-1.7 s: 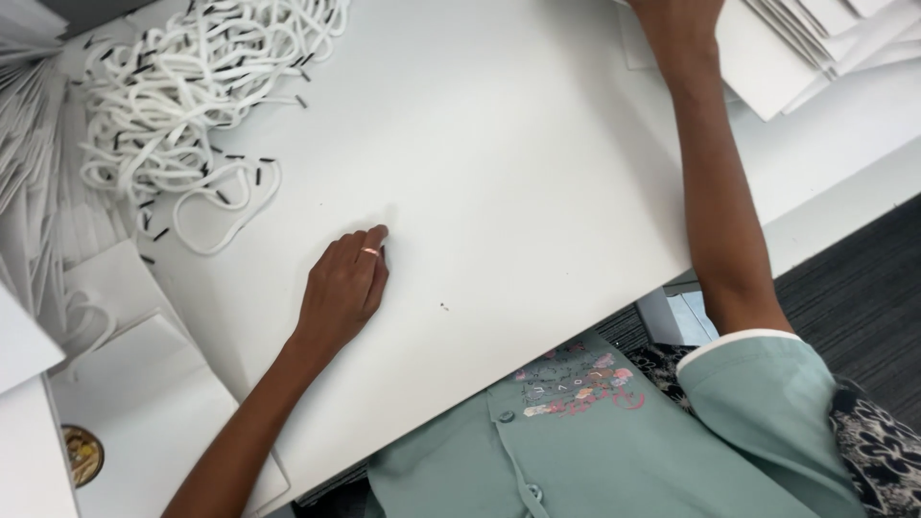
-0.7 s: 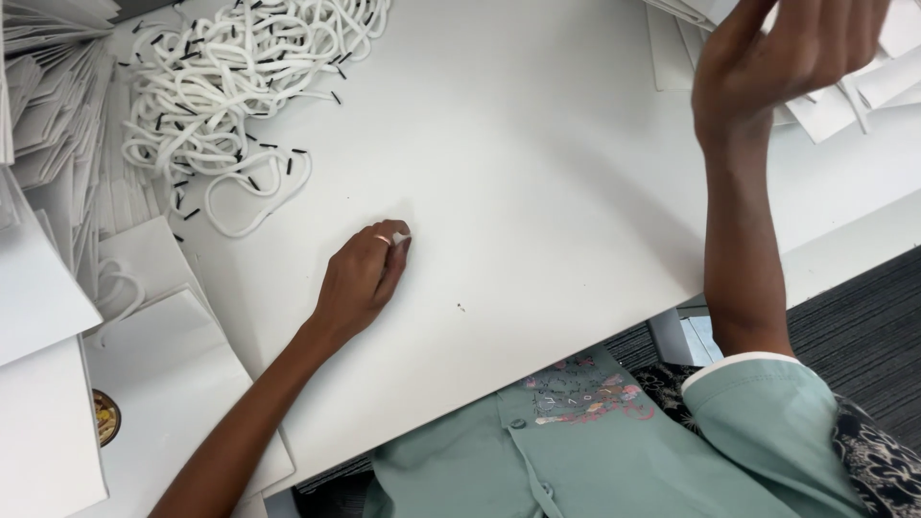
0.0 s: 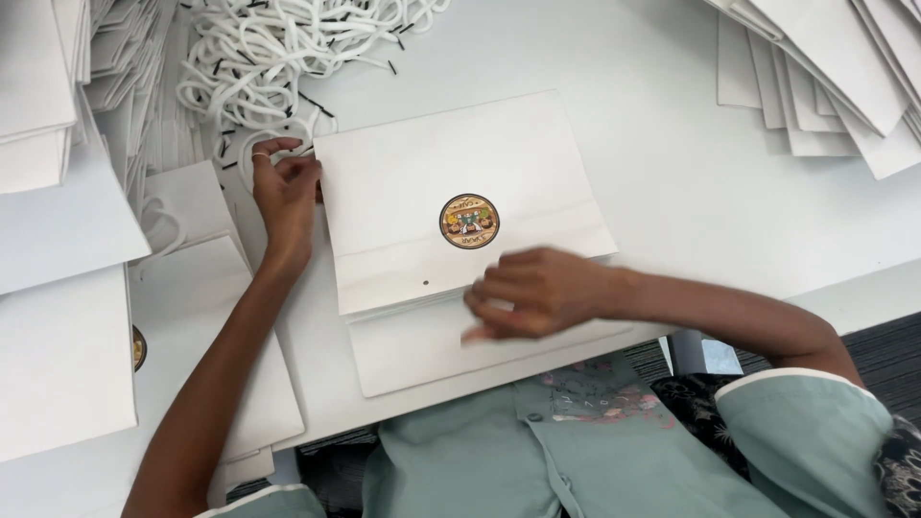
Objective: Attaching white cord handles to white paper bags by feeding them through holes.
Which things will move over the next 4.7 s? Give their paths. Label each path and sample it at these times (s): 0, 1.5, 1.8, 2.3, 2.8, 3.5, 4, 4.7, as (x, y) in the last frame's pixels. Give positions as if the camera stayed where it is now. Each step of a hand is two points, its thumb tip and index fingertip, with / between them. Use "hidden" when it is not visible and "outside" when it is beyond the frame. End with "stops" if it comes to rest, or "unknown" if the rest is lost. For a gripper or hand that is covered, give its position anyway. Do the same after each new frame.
white paper bag with round logo: (472, 242) (501, 247) (510, 246) (488, 267) (486, 269) (486, 264) stops
white cord with black tips: (281, 144) (281, 144) (281, 144) (281, 144) (307, 140) (453, 257) (520, 224) (519, 269)
left hand: (315, 164)/(297, 146) (456, 276)/(416, 238) (438, 267)/(427, 233) (408, 209)/(404, 208) (326, 179)/(312, 156) (480, 293)/(493, 274) (486, 298)/(503, 279) (452, 228)/(435, 199)
right hand: (475, 332)/(483, 298) (567, 155)/(587, 121) (584, 135)/(612, 135) (567, 189)/(627, 209) (493, 207)/(514, 225) (481, 208)/(473, 205) (516, 151)/(518, 141) (522, 178)/(523, 171)

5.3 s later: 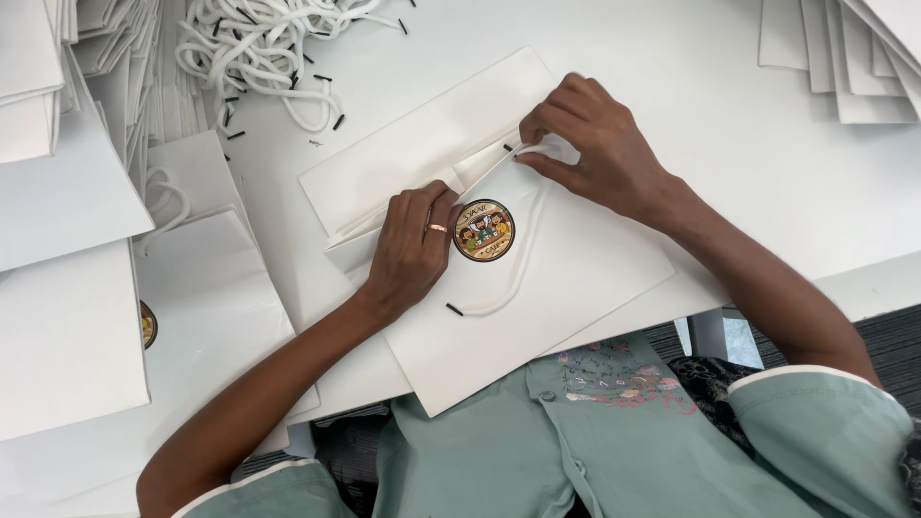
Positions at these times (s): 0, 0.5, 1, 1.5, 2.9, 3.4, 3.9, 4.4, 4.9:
white cord with black tips: (527, 248) (524, 248) (527, 249) (536, 263) (523, 283) (543, 222) (573, 192) (581, 176) (563, 199)
left hand: (455, 213)/(450, 191) (451, 228)/(457, 204) (449, 224)/(454, 200) (467, 235)/(471, 215) (444, 219)/(445, 196) (417, 187)/(406, 182) (422, 199)/(423, 197) (428, 207)/(421, 210) (426, 208)/(420, 212)
right hand: (524, 161)/(529, 140) (527, 174)/(520, 166) (521, 169)/(525, 156) (544, 164)/(541, 166) (522, 218)/(526, 203) (551, 147)/(551, 116) (490, 276)/(466, 268) (496, 261)/(493, 242) (442, 238)/(435, 225)

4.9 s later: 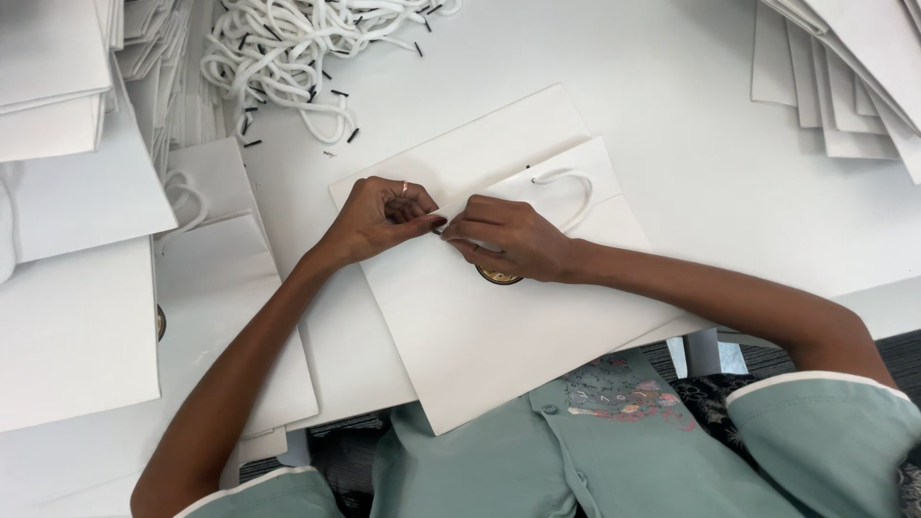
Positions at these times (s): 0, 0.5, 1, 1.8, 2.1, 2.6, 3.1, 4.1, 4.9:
white cord with black tips: (327, 122) (327, 122) (327, 122) (327, 122) (327, 122) (327, 122) (329, 121) (339, 127) (462, 110)
left hand: (440, 221)/(433, 225) (438, 219)/(431, 225) (437, 219)/(432, 225) (420, 222)/(431, 221) (422, 216)/(426, 217) (428, 207)/(427, 217) (355, 151)/(346, 138) (360, 157)/(357, 153) (376, 150)/(375, 150)
right hand: (455, 250)/(449, 237) (447, 248)/(441, 236) (449, 246)/(438, 237) (439, 238)/(451, 228) (442, 243)/(449, 228) (451, 226)/(451, 215) (458, 217)/(456, 210) (460, 207)/(449, 192) (568, 64)/(556, 51)

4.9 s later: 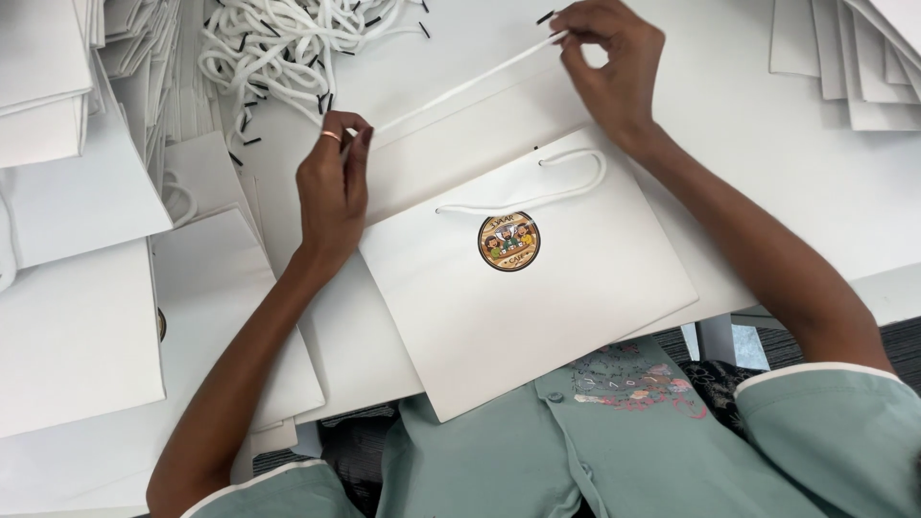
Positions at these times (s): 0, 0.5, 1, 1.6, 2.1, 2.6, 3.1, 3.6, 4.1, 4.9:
white paper bag with round logo: (518, 253) (516, 247) (487, 227) (474, 215) stops
white cord with black tips: (458, 91) (521, 61) (495, 69) (492, 68) (494, 70) (492, 74) stops
left hand: (369, 137)/(368, 137) (483, 221)/(468, 159) (454, 237)/(470, 204) (475, 231)/(474, 223) (488, 241)/(483, 234) (478, 233)/(486, 232) (473, 229)/(485, 231) (474, 229)/(478, 229) (471, 222)/(476, 225) (465, 223)/(473, 227)
right hand: (568, 36)/(554, 23) (588, 3)/(595, 3) (558, 58)/(557, 47) (537, 157)/(529, 152) (535, 162)/(528, 159) (534, 177)/(526, 173) (557, 178)/(523, 168) (525, 188)/(516, 176) (523, 162)/(527, 150) (532, 165)/(516, 168)

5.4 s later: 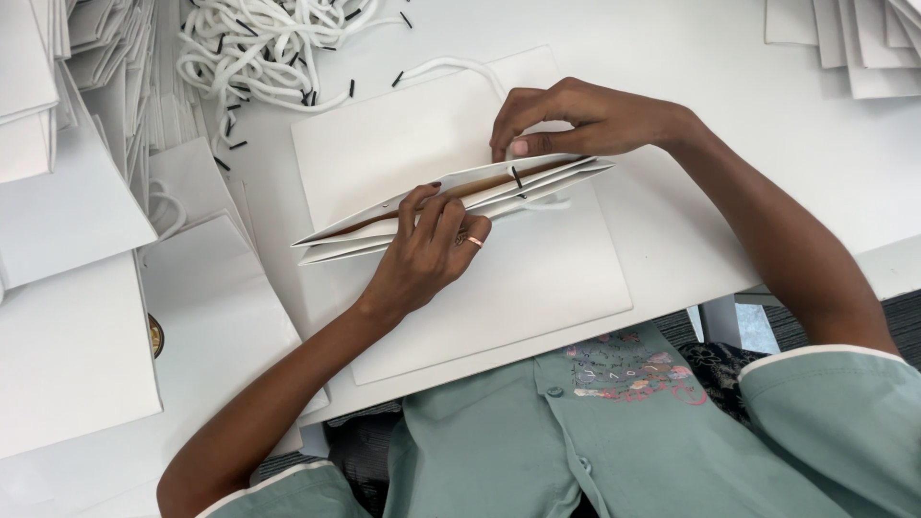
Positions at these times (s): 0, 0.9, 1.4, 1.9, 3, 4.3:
white cord with black tips: (472, 66) (475, 81) (524, 120) (439, 98) (412, 212) (416, 176)
left hand: (463, 219)/(470, 221) (468, 227)/(472, 219) (479, 231)/(474, 224) (477, 230)/(473, 222) (481, 234)/(483, 231) (486, 231)/(482, 226)
right hand: (514, 153)/(500, 157) (508, 110)/(502, 90) (409, 74)/(395, 71) (407, 118)/(395, 110) (407, 224)/(391, 224) (385, 197)/(426, 197)

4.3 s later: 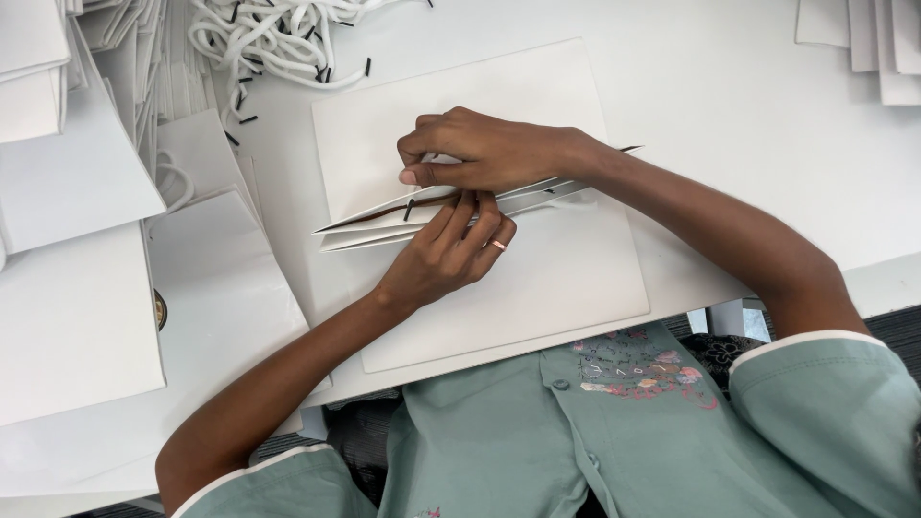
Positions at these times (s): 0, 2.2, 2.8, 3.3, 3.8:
white paper bag with round logo: (481, 210) (515, 213) (524, 206) hidden hidden
white cord with black tips: (429, 161) (512, 54) (512, 54) hidden hidden
left hand: (495, 221)/(493, 216) (476, 197)/(473, 129) (480, 196)/(478, 122) (428, 160)/(392, 87) (435, 170)/(415, 123)
right hand: (399, 181)/(438, 184) (562, 48)/(586, 12) (601, 106)/(591, 73) unknown

